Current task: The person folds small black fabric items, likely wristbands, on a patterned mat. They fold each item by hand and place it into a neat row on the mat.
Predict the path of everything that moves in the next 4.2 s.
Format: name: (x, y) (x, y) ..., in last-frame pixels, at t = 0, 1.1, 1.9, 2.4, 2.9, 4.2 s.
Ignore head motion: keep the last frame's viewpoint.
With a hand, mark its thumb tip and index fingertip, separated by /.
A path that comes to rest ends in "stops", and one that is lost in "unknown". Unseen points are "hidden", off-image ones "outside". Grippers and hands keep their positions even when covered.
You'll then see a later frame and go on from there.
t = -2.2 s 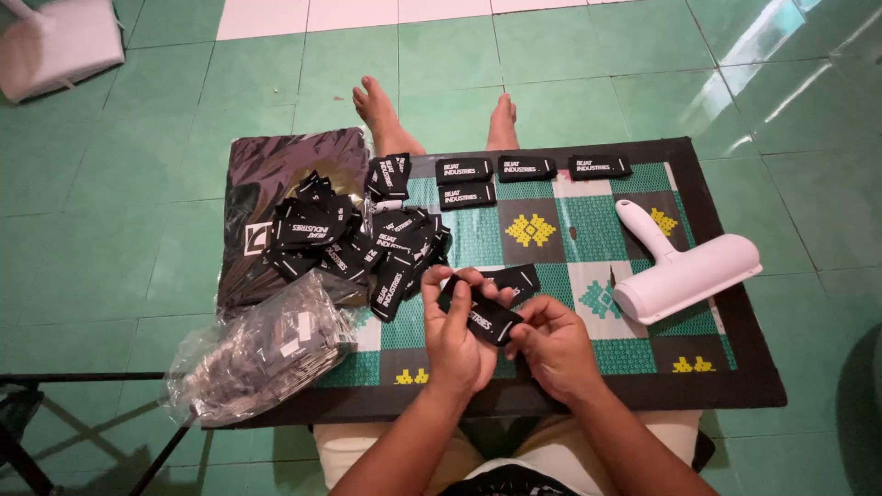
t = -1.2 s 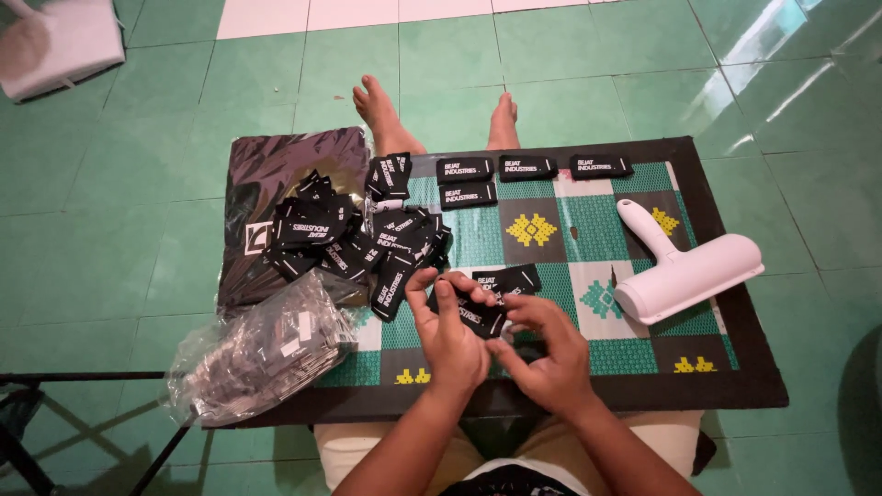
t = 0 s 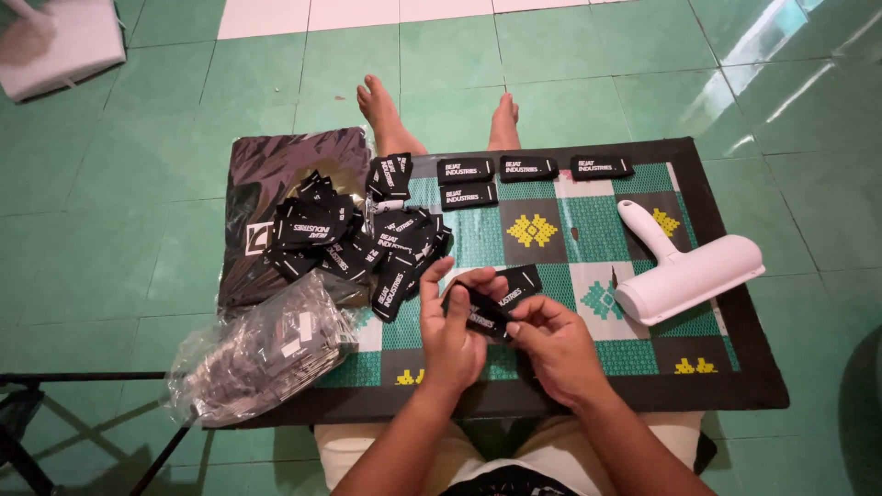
stack of black fabric labels: (480, 313) (494, 332) (504, 337) (504, 344) (495, 346) (493, 342)
left hand: (458, 291)/(453, 267) (457, 351)/(489, 321) (485, 339)/(499, 324) (496, 350)/(495, 328) (486, 361)/(481, 346) (485, 358)/(470, 350)
right hand: (509, 328)/(516, 319) (516, 337)/(504, 327) (522, 345)/(509, 322) (530, 350)/(518, 318) (519, 355)/(513, 344) (510, 355)/(513, 346)

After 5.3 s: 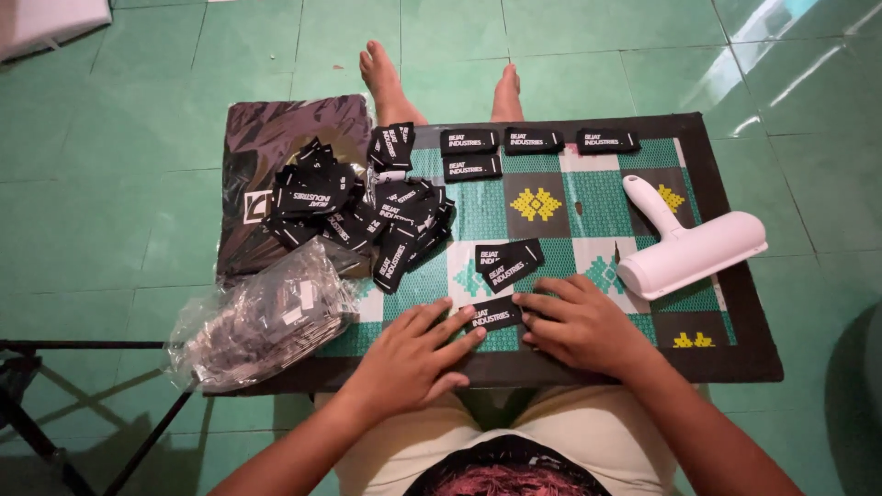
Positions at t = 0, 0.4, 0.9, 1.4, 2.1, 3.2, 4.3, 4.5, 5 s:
black fabric label: (510, 266) (510, 266) (510, 266) (510, 266) (510, 266) (497, 304) (492, 314) stops
left hand: (469, 380)/(483, 332) (468, 391)/(481, 332) (507, 372)/(497, 314) (533, 388)/(488, 305) (520, 383)/(493, 308) (520, 381)/(495, 321) (513, 384)/(494, 330) (514, 390)/(475, 318) (514, 384)/(482, 318)
right hand: (522, 334)/(539, 329) (509, 321)/(521, 310) (509, 319)/(502, 305) (528, 344)/(520, 310) (535, 351)/(528, 310) (498, 299)/(500, 290) (515, 324)/(510, 318) stops

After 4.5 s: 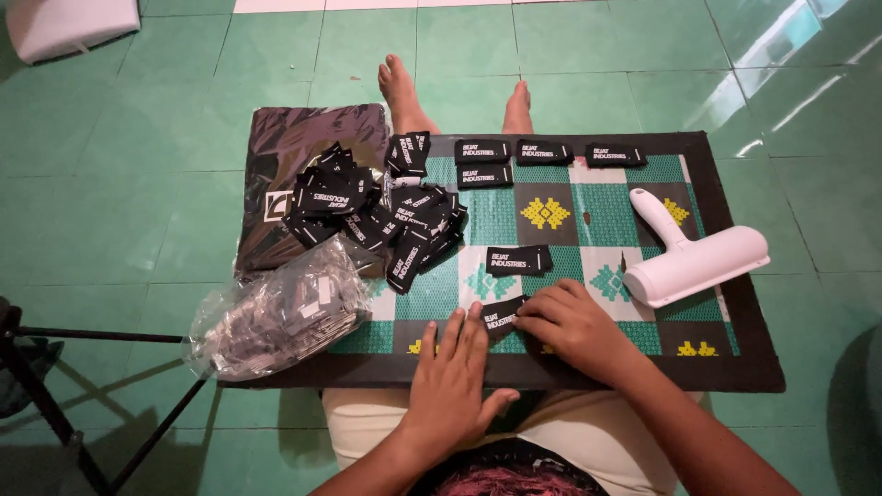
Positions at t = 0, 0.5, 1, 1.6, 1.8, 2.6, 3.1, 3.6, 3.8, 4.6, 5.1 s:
left hand: (520, 390)/(484, 320) (520, 384)/(491, 319) (495, 355)/(480, 317) (493, 336)/(487, 318) (493, 333)/(487, 316) (494, 335)/(491, 316) (496, 331)/(503, 314) (494, 333)/(500, 322) (491, 333)/(491, 319) (481, 336)/(468, 325) (497, 365)/(498, 326)
right hand: (524, 325)/(518, 319) (520, 329)/(517, 320) (512, 332)/(515, 319) (514, 326)/(521, 318) (521, 326)/(527, 319) (528, 324)/(530, 319) (526, 322)/(533, 317) (517, 328)/(523, 316) (517, 325)/(521, 315) (525, 326)/(536, 322) (527, 320)/(531, 309)

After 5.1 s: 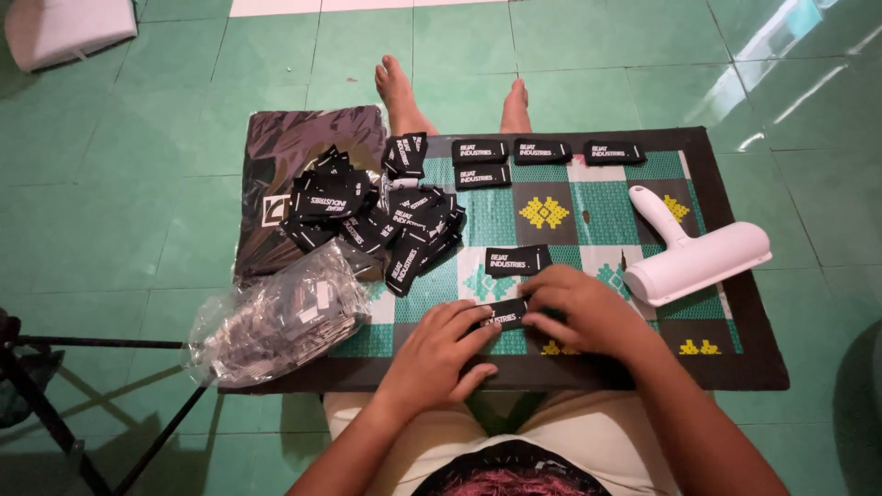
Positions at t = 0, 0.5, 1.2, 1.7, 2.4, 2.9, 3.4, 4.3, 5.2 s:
small bunch of black fabric labels: (517, 259) (515, 260) (516, 272) (475, 310) (508, 308) (505, 312) (504, 314) hidden hidden
left hand: (496, 367)/(497, 327) (496, 369)/(496, 327) (495, 367)/(495, 327) (491, 367)/(490, 333) (484, 352)/(483, 331) (497, 341)/(487, 293) (492, 338)/(488, 300) (482, 338)/(483, 301) (483, 340)/(484, 304)
right hand: (526, 321)/(530, 310) (517, 278)/(515, 244) (519, 265)/(532, 265) (482, 302)/(481, 300) (507, 309)/(506, 290) (506, 313)/(505, 294) (521, 338)/(510, 295) (534, 337)/(530, 289) (525, 331)/(518, 287)

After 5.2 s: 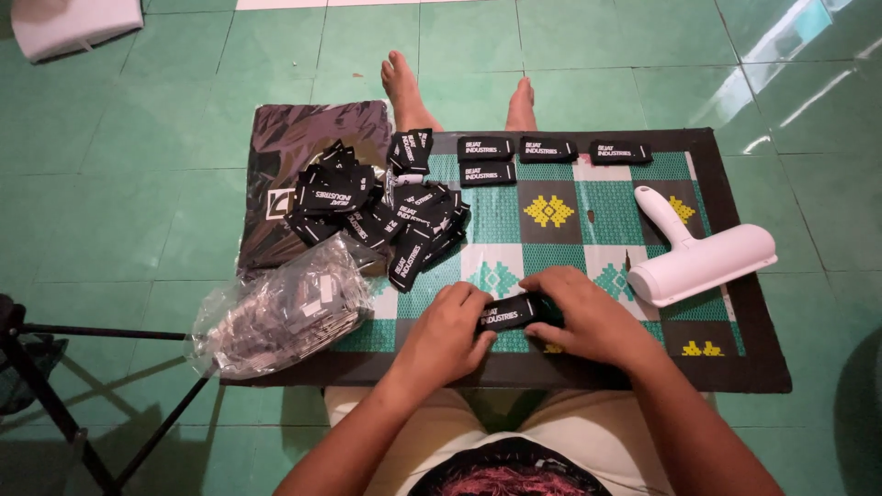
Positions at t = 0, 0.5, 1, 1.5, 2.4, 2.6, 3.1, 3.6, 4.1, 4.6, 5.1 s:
stack of black fabric labels: (510, 313) (510, 315) (510, 313) (509, 312) (514, 314) (513, 315) (518, 314) (520, 311) (524, 312) stops
left hand: (488, 338)/(489, 302) (495, 339)/(497, 301) (493, 334)/(489, 315) (493, 334)/(487, 319) (495, 335)/(494, 312) (496, 336)/(495, 311) (514, 334)/(518, 303) (517, 327)/(528, 311) (514, 321)/(532, 309) (504, 325)/(542, 298) (507, 327)/(549, 296)
right hand: (530, 329)/(524, 286) (531, 328)/(532, 306) (540, 331)/(540, 321) (531, 336)/(524, 321) (535, 326)/(531, 310) (534, 329)/(533, 308) (548, 306)/(543, 287) (553, 308)/(544, 284) (552, 309)/(545, 291) (552, 312)/(550, 295) (558, 310)/(557, 293)

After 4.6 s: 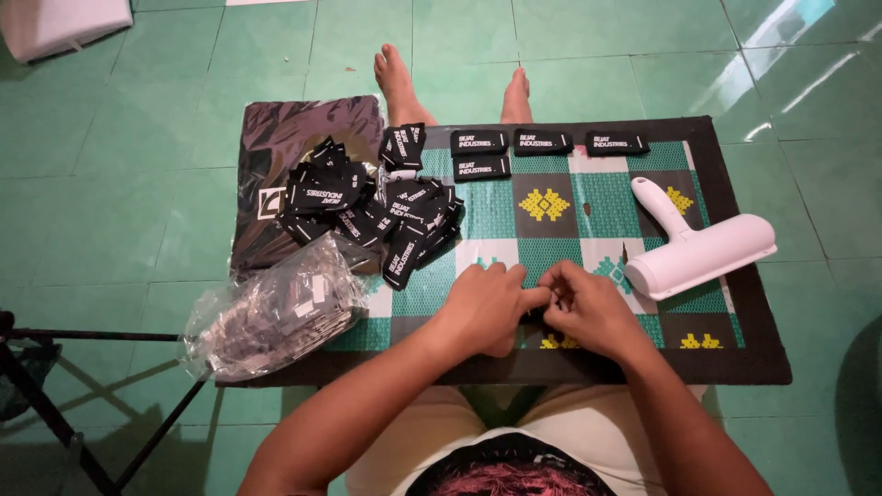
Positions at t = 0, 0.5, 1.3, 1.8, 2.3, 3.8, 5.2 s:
stack of black fabric labels: (524, 311) (525, 311) (524, 312) (522, 311) (504, 310) (502, 309) (503, 302)
small bunch of black fabric labels: hidden hidden (548, 297) (556, 276) (562, 267) stops
left hand: (501, 320)/(539, 292) (505, 323)/(547, 291) (504, 322)/(538, 296) (508, 322)/(538, 287) (493, 338)/(490, 286) (486, 338)/(485, 309) (487, 322)/(486, 309)
right hand: (550, 307)/(547, 289) (556, 304)/(554, 287) (575, 299)/(573, 289) (597, 278)/(592, 274) (542, 317)/(537, 296) (533, 321)/(531, 311) (528, 310)/(528, 301)

